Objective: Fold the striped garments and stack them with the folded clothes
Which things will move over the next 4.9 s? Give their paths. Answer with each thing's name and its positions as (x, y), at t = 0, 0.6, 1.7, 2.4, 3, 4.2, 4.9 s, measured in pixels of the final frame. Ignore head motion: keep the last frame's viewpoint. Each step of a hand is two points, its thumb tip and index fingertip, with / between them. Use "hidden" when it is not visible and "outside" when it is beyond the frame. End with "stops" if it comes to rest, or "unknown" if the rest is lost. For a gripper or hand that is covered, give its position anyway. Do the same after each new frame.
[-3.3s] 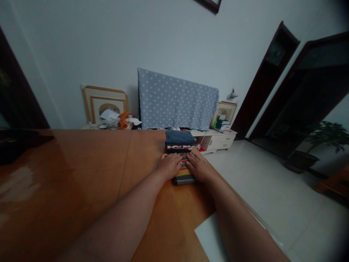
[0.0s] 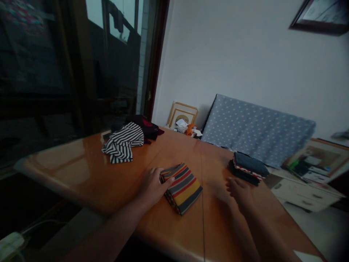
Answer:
multicolored striped garment: (181, 188) (177, 190) (197, 207) (201, 212) (203, 209) (199, 212) (203, 216)
left hand: (171, 178)/(166, 173) (168, 183)/(170, 180) (172, 185)/(174, 184) (180, 197)/(187, 194) (196, 218)/(203, 201) (175, 180)/(181, 179) (193, 175)/(189, 178)

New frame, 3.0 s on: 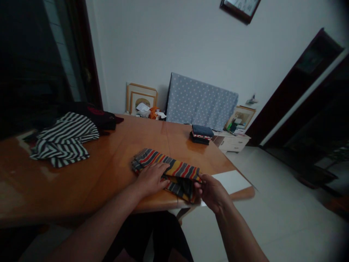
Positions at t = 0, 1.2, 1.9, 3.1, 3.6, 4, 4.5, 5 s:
multicolored striped garment: (171, 172) (169, 176) (172, 177) (169, 175) (171, 177) (170, 177) (167, 176) (164, 173)
left hand: (167, 181)/(171, 168) (143, 160)/(150, 158) (159, 151)/(157, 155) (168, 174)/(166, 159) unknown
right hand: (199, 175)/(200, 176) (197, 186)/(196, 186) (199, 168)/(196, 172) (169, 182)/(177, 167) (181, 191)/(189, 175) (192, 190)/(196, 178) (172, 172)/(169, 164) (167, 179)/(166, 169)

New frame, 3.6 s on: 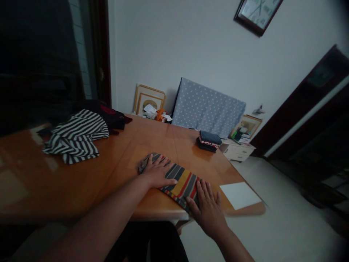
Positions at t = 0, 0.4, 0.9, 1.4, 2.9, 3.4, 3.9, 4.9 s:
multicolored striped garment: (179, 183) (179, 183) (176, 182) (172, 178) (173, 176) (172, 174) (171, 182) (189, 191)
right hand: (189, 199)/(198, 183) (202, 199)/(205, 187) (183, 178)/(180, 170) (176, 185)/(174, 174) (170, 188)/(171, 174) (171, 181)/(171, 173) (164, 176)/(162, 172) (204, 169)/(200, 167)

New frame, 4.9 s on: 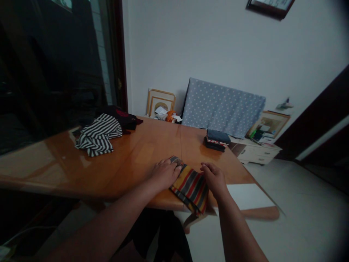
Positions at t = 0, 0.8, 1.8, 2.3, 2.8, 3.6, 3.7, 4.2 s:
multicolored striped garment: (188, 186) (181, 178) (183, 177) (192, 177) (197, 180) (191, 177) (189, 176) (188, 172)
left hand: (180, 168)/(178, 168) (166, 162)/(162, 161) (171, 167)/(171, 159) (188, 179)/(191, 172) (194, 194)/(197, 187) (179, 187)/(186, 184) (175, 184)/(183, 179) (180, 180)/(182, 171)
right hand: (204, 166)/(201, 165) (178, 179)/(174, 171) (194, 191)/(189, 185) (192, 195)/(187, 188) (198, 199)/(189, 193) (204, 178)/(201, 180) (203, 178)/(200, 178) (198, 181)/(194, 168)

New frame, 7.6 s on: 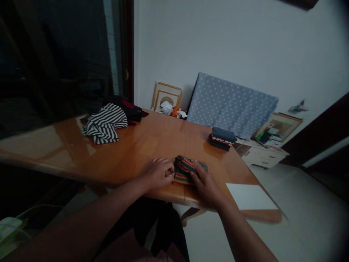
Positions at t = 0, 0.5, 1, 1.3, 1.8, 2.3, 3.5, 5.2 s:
left hand: (172, 175)/(173, 173) (172, 175)/(177, 174) (178, 165)/(177, 167) (178, 165)/(177, 168) (180, 163)/(176, 167) (179, 167)/(176, 169) (173, 164)/(175, 165) (193, 175)/(192, 161)
right hand: (192, 174)/(190, 161) (194, 171)/(190, 161) (188, 173)/(189, 160) (187, 173)/(187, 160) (190, 168)/(186, 164) (187, 173)/(186, 162) (185, 178)/(183, 162) (211, 166)/(209, 163)

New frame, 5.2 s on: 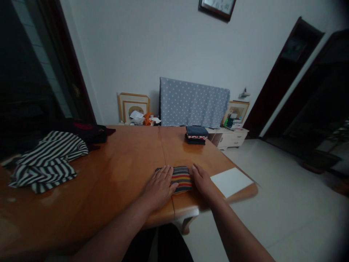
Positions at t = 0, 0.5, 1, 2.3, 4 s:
multicolored striped garment: (178, 179) (177, 179) (175, 174) (168, 176) hidden
left hand: (177, 185)/(173, 170) (176, 186)/(174, 170) (175, 185)/(172, 168) (145, 159)/(154, 164) unknown
right hand: (192, 168)/(190, 165) (186, 176)/(182, 175) (179, 164)/(183, 161) (174, 170)/(172, 171) unknown

